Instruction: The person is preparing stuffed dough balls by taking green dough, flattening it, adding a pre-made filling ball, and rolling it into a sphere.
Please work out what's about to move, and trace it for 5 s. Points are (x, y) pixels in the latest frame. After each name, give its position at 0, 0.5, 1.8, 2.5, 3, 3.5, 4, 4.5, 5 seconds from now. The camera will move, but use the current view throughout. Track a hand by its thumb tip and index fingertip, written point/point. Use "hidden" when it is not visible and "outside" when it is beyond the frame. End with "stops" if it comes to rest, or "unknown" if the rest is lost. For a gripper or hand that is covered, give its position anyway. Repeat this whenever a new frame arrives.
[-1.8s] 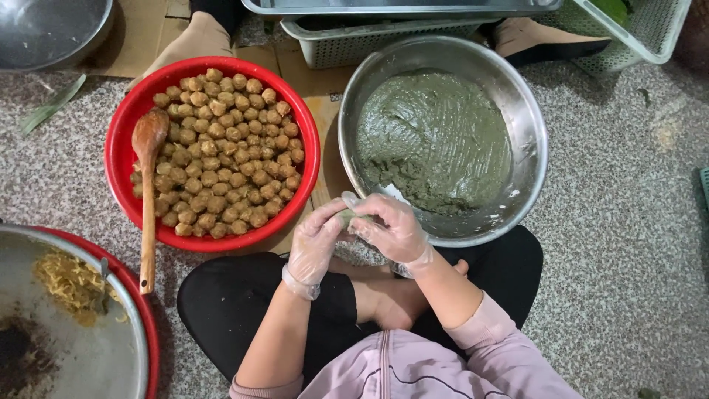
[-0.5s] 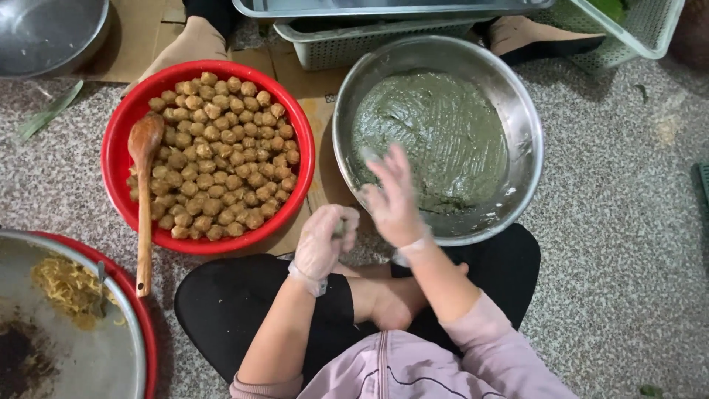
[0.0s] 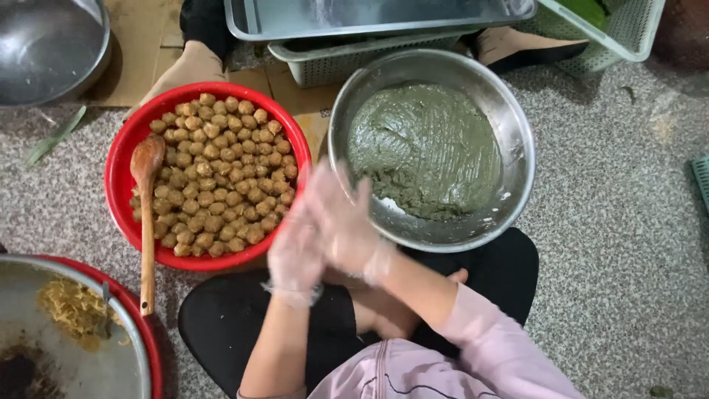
green dough ball: hidden hidden hidden hidden (362, 184) (379, 237) (369, 241) (354, 238) (362, 235)
left hand: (299, 219)/(313, 202) (324, 211)/(299, 208) (295, 208)/(321, 200) (303, 215)/(323, 205) (304, 214)/(320, 206) (363, 219)/(367, 215) (364, 236)/(363, 213) (344, 217)/(356, 207) (351, 227)/(358, 214)
right hand: (295, 237)/(298, 177) (293, 244)/(282, 195) (402, 150)/(401, 156) (377, 194)/(355, 177) (372, 193)/(367, 188) (384, 244)/(375, 223) (360, 256)/(369, 248) (377, 232)/(376, 197) (368, 239)/(363, 229)

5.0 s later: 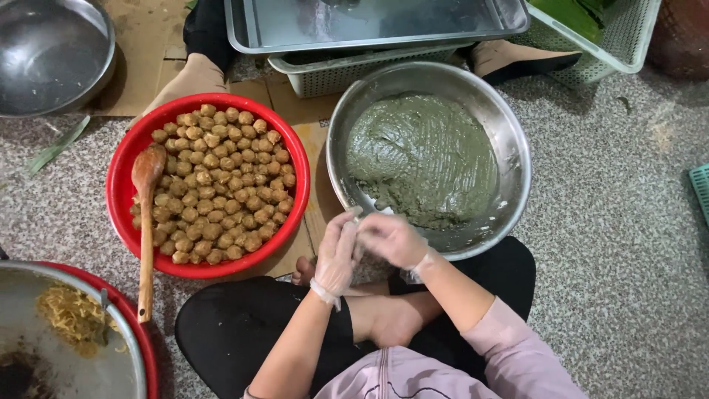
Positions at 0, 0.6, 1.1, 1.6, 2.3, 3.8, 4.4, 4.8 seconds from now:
green dough ball: (357, 235) hidden hidden (333, 228) (197, 237) (328, 231) (331, 226) (325, 238)
left hand: (346, 227)/(353, 215) (325, 223)/(346, 197) (326, 242)/(351, 218) (333, 223)/(337, 206) (180, 232)/(188, 219) (329, 232)/(324, 207) (336, 238)/(326, 208) (324, 231)/(327, 222)
right hand: (362, 239)/(358, 229) (284, 293)/(281, 203) (290, 265)/(296, 200) (330, 240)/(340, 196) (262, 206)/(255, 202) (323, 242)/(314, 226) (339, 239)/(327, 209) (328, 249)/(315, 217)

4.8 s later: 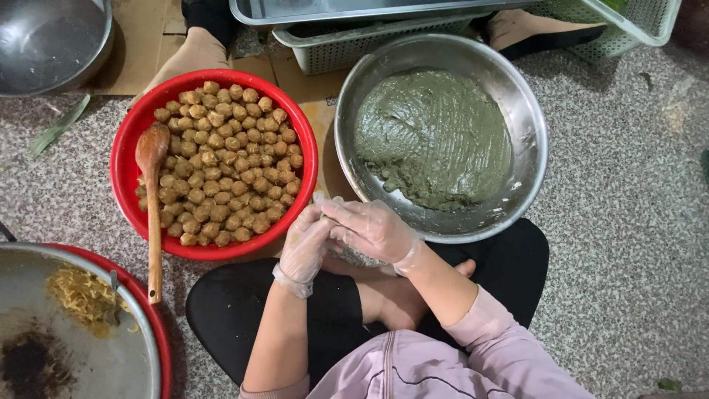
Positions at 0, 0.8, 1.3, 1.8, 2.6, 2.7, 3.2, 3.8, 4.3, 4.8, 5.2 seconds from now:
green dough ball: (330, 226) (340, 223) (336, 221) (335, 218) (337, 220) (337, 222) (353, 236) (350, 226) (342, 230) (358, 223) (371, 218)
left hand: (330, 219)/(332, 209) (340, 228)/(340, 204) (329, 223)/(330, 201) (328, 217)/(337, 197) (340, 226)/(335, 204) (351, 231)/(344, 198) (357, 244)/(359, 222) (362, 240)/(345, 204) (352, 217)/(352, 222) (317, 215)/(320, 212) (298, 206)/(318, 200)
right hand: (333, 238)/(321, 204) (341, 232)/(331, 203) (337, 241)/(329, 210) (374, 201)/(379, 184) (338, 235)/(341, 216) (345, 230)/(347, 220) (360, 242)/(353, 227) (361, 232)/(361, 221) (385, 191)/(390, 178) (306, 248)/(308, 175) (321, 246)/(316, 197)

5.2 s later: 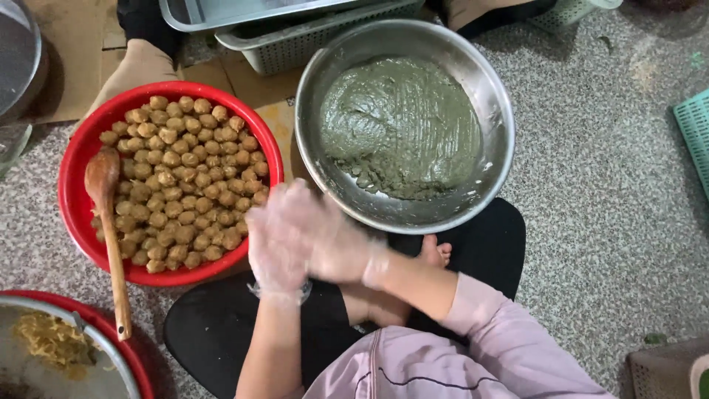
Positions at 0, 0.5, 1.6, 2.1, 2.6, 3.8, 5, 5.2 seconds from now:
green dough ball: (339, 218) (355, 209) hidden hidden hidden hidden hidden hidden
green dough ball: hidden hidden hidden hidden (353, 183) hidden (197, 223) (155, 242)
left hand: (261, 215)/(282, 207) (247, 210)/(283, 193) (258, 208)/(277, 207) (273, 207)/(292, 204) (288, 203)/(307, 198) (242, 236)/(245, 202) (186, 222)/(190, 211) (140, 235)/(139, 222)
right hand: (289, 255)/(275, 205) (348, 177)/(357, 206) (371, 3)/(358, 19) (366, 187)/(346, 173) (353, 196)/(343, 180) (267, 245)/(256, 187) (201, 212)/(185, 185) (194, 173)/(167, 159)

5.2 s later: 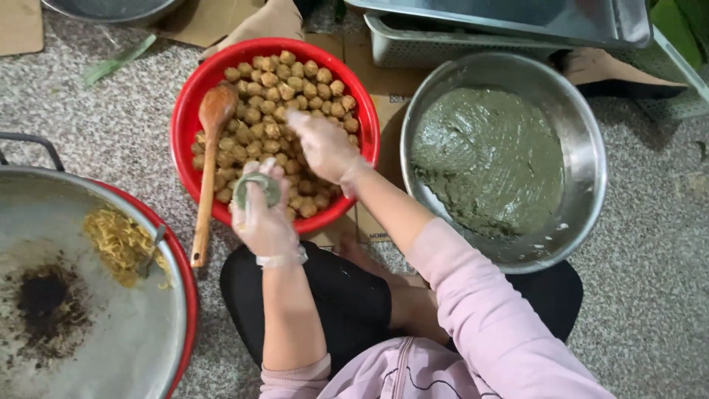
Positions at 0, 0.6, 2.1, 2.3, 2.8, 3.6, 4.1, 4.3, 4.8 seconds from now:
green dough ball: (257, 191) (272, 177) (370, 201) (375, 204) (385, 204) (403, 213) (413, 225) (413, 226) (399, 224)
left hand: (248, 180)/(250, 167) (272, 173)/(262, 166) (364, 212)/(355, 181) (376, 216)/(360, 174) (388, 227)/(379, 202) (390, 217)/(392, 193) (408, 240)/(398, 206) (412, 243)/(409, 212) (400, 232)/(404, 211)
right hand: (300, 137)/(281, 117) (279, 142)/(270, 126) (377, 212)/(365, 187) (386, 211)/(375, 186) (387, 228)/(396, 180) (408, 224)/(412, 197) (418, 232)/(411, 204) (415, 228)/(416, 217) (411, 236)/(406, 221)

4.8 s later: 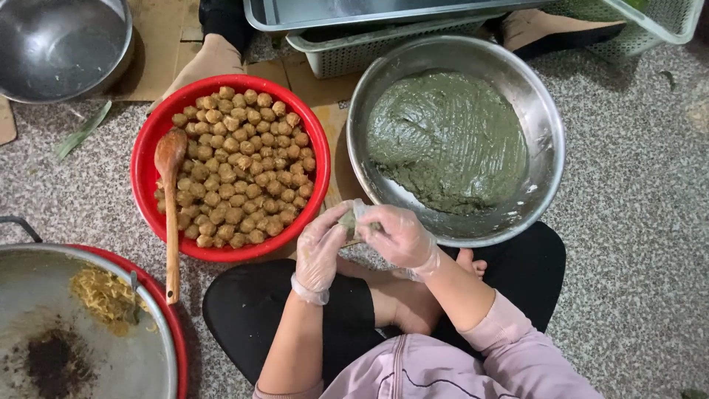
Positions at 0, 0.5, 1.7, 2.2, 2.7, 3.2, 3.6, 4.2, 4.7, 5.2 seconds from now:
green dough ball: (350, 223) (346, 217) (343, 229) (344, 227) (339, 233) (335, 232) (344, 236) hidden hidden (389, 198)
left hand: (354, 230)/(355, 210) (339, 213)/(342, 198) (323, 211)/(338, 203) (335, 219)/(344, 203) (331, 207)/(348, 217) (332, 207)/(346, 217) (339, 211)/(342, 192) (330, 215)/(359, 196) (290, 214)/(304, 198) (294, 208)/(333, 188)
right hand: (363, 232)/(355, 219) (364, 222)/(365, 209) (335, 237)/(330, 210) (348, 225)/(352, 175) (406, 182)/(409, 184) (410, 185)/(421, 163) (414, 184)/(423, 183) (301, 236)/(313, 161) (320, 255)/(312, 204) (390, 170)/(392, 192)

